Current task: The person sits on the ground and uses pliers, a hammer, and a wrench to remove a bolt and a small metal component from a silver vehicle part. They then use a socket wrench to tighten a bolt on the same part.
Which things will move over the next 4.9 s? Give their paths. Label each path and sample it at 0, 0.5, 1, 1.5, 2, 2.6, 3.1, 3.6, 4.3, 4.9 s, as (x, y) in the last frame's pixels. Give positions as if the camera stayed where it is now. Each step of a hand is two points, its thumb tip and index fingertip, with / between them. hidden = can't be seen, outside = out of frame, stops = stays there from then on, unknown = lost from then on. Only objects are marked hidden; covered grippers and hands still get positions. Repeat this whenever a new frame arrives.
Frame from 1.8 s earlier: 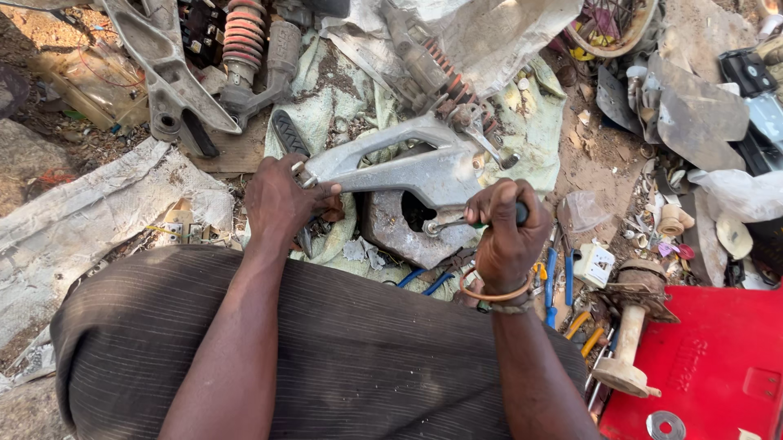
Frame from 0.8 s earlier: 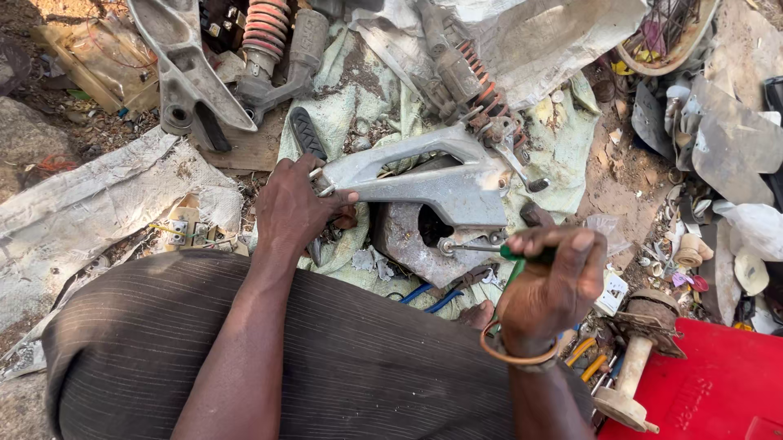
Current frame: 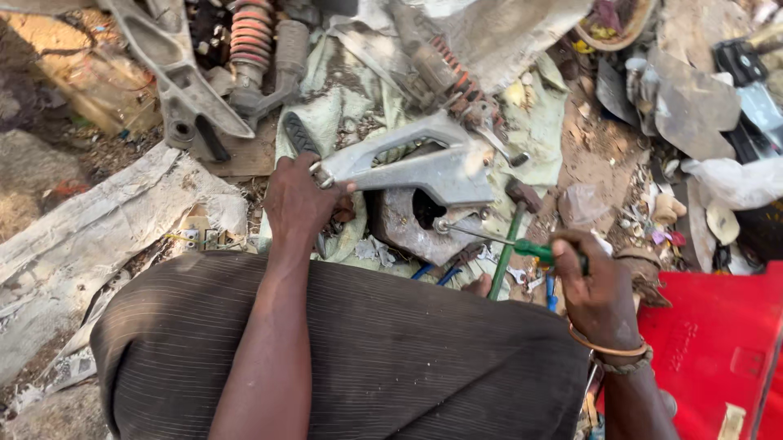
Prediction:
silver metal footrest bracket: (414, 169) (433, 168) (425, 147) (456, 176) (451, 177) (445, 176) (443, 170) (446, 181) (442, 180) (438, 182)
green-handled screwdriver: (514, 243) (622, 387) (583, 343) (549, 305) stops
blue-handled screwdriver: hidden (579, 327) (575, 309) (646, 301) (525, 258) (505, 236) (495, 230) (495, 235) (496, 241) (503, 240)
left hand: (355, 190)/(315, 163) (360, 190)/(328, 163) (350, 177)/(316, 160) (390, 200)/(356, 168) (390, 199)/(356, 167) (389, 196)/(358, 167) (393, 194)/(362, 162) (392, 194)/(362, 167) (392, 196)/(362, 169) (385, 196)/(352, 173)
right hand: (573, 244)/(558, 239) (589, 416)/(592, 401) (552, 316)/(569, 314) (642, 287)/(612, 287) (517, 262)/(517, 251) (496, 238)/(498, 235) (518, 243)/(523, 239) (511, 240)/(526, 235) (504, 248)/(522, 256) (499, 249)/(511, 251)

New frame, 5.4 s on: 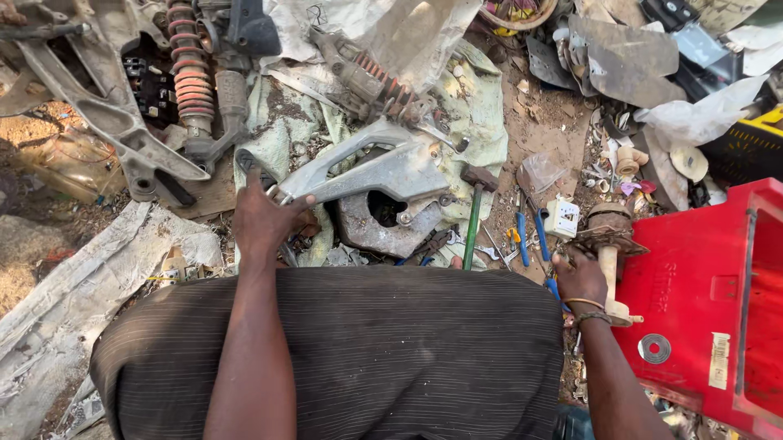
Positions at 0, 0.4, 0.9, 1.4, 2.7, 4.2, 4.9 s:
silver metal footrest bracket: (373, 171) (374, 167) (364, 167) (369, 165) (344, 142) (378, 158) (377, 165)
green-handled hammer: (475, 208) (472, 207) (472, 206) (467, 203) (468, 204) (550, 155) (572, 206)
left hand: (317, 204)/(266, 178) (310, 198)/(270, 194) (302, 202)/(256, 188) (301, 194)/(245, 183) (290, 190)/(283, 239) (319, 203)/(274, 212) (333, 207)/(289, 216)
right hand: (554, 254)/(566, 251) (457, 237)/(460, 235) (459, 221)/(464, 226) (453, 216)/(458, 214) (450, 207)/(454, 212) (525, 196)/(527, 185) (536, 197)/(536, 205)

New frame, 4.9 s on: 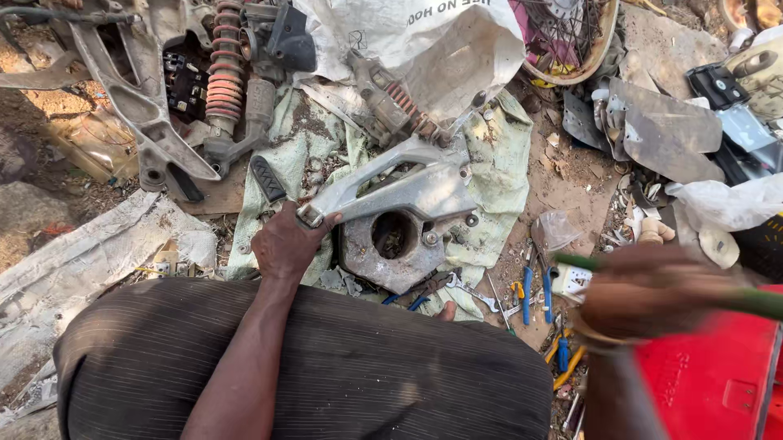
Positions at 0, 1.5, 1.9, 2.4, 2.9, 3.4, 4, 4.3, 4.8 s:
silver metal footrest bracket: (394, 189) (391, 183) (390, 184) (395, 183) (401, 198) (400, 230) (370, 237) (372, 226) (365, 229)
green-handled hammer: (587, 263) (507, 255) (512, 266) stops
left hand: (343, 225)/(300, 227) (332, 218)/(292, 220) (330, 215)/(291, 222) (328, 216)/(281, 206) (333, 226)/(295, 200) (318, 244)/(289, 208) (301, 205)/(281, 174) (402, 288)/(376, 235) (402, 313)/(362, 243)
right hand: (551, 247)/(551, 254) (505, 261)/(514, 260) (447, 255)/(444, 246) (473, 194)/(464, 189) (473, 207)/(462, 213) (454, 254)/(446, 255) (398, 294)/(401, 309) (400, 296)/(405, 306) (474, 263)/(483, 251)

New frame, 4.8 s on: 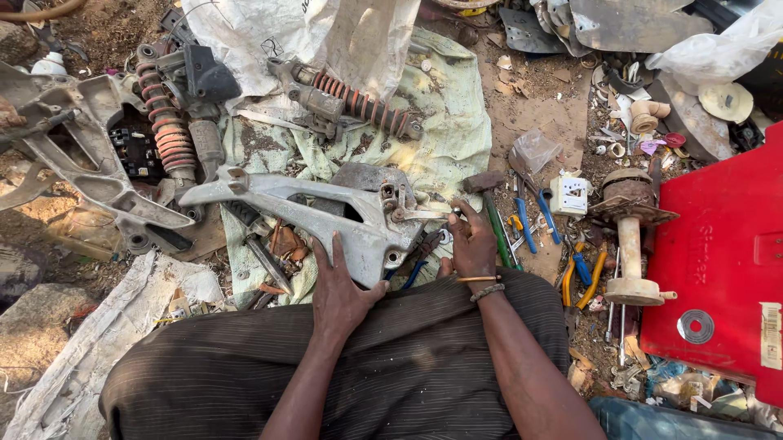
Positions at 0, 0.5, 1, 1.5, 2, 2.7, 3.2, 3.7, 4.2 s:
silver metal footrest bracket: (328, 220) (323, 197) (315, 195) (312, 196) (308, 195) (310, 196) (316, 194) (320, 201) (318, 232)
left hand: (388, 287)/(332, 233) (338, 277)/(324, 247) (378, 248)/(368, 241) (379, 247)/(369, 241) (376, 237)/(366, 240) (366, 236)/(359, 234) (373, 237)/(362, 239) (370, 255)/(353, 250) (343, 293)/(328, 264)
right hand: (448, 217)/(456, 201) (413, 285)/(413, 274) (393, 308)/(401, 292) (404, 288)/(408, 281) (397, 291)/(402, 285) (397, 290)/(403, 284) (399, 232)/(409, 216) (376, 258)/(370, 224) (347, 332)/(359, 254)

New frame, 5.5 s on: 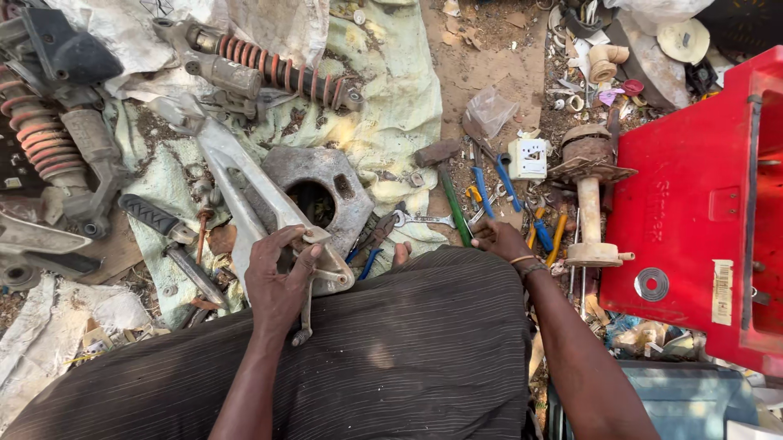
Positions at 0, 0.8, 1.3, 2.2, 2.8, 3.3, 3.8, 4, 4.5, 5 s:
silver metal footrest bracket: (251, 202) (267, 211) (269, 205) (272, 205) (265, 196) (263, 195) (260, 194) (258, 191) stops
blue-handled screwdriver: (541, 232) (546, 235) (549, 236) (376, 279) (368, 259) (345, 283) (360, 280) (357, 276) (351, 274) (350, 266)
left hand: (319, 251)/(302, 233) (317, 246)/(300, 233) (339, 248)/(316, 222) (319, 231)/(318, 226) (313, 226)/(317, 225) stops
right hand: (471, 243)/(474, 230) (522, 228)/(535, 219) (534, 225)/(542, 208) (368, 283)/(373, 264) (368, 270)/(365, 253) (341, 289)/(345, 254) (357, 288)/(361, 266) (355, 283)/(359, 258) (353, 289)/(353, 257) (340, 275)/(348, 249)

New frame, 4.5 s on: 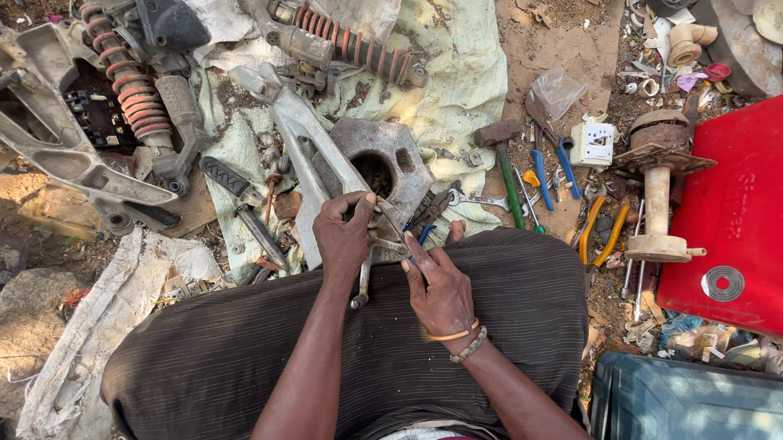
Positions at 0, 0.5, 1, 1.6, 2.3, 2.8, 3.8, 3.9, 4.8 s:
silver metal footrest bracket: (316, 159) (314, 160) (323, 163) (322, 166) (319, 165) (315, 165) (311, 170) stops
blue-handled screwdriver: (407, 249) (405, 241) (445, 235) (436, 222) (460, 231) (591, 210) (588, 227) stops
rusty blue-handled pliers: (427, 216) (427, 216) (427, 216) (427, 216) (427, 216) (427, 216) (419, 223) (415, 222) (400, 228)
left hand: (371, 199)/(369, 198) (371, 197)/(370, 199) (373, 198)/(377, 200) (384, 222)/(378, 202) (374, 200)/(374, 199) (365, 198)/(359, 201) (369, 195)/(372, 197) (365, 197)/(372, 197) (380, 210)/(372, 193)
right hand: (404, 264)/(406, 233) (393, 249)/(399, 225) (443, 247)/(442, 226) (439, 236)/(435, 219) (452, 242)/(457, 222) (580, 215)/(586, 206) (441, 205)/(435, 193) (442, 207)/(440, 194) (430, 221)/(414, 211)

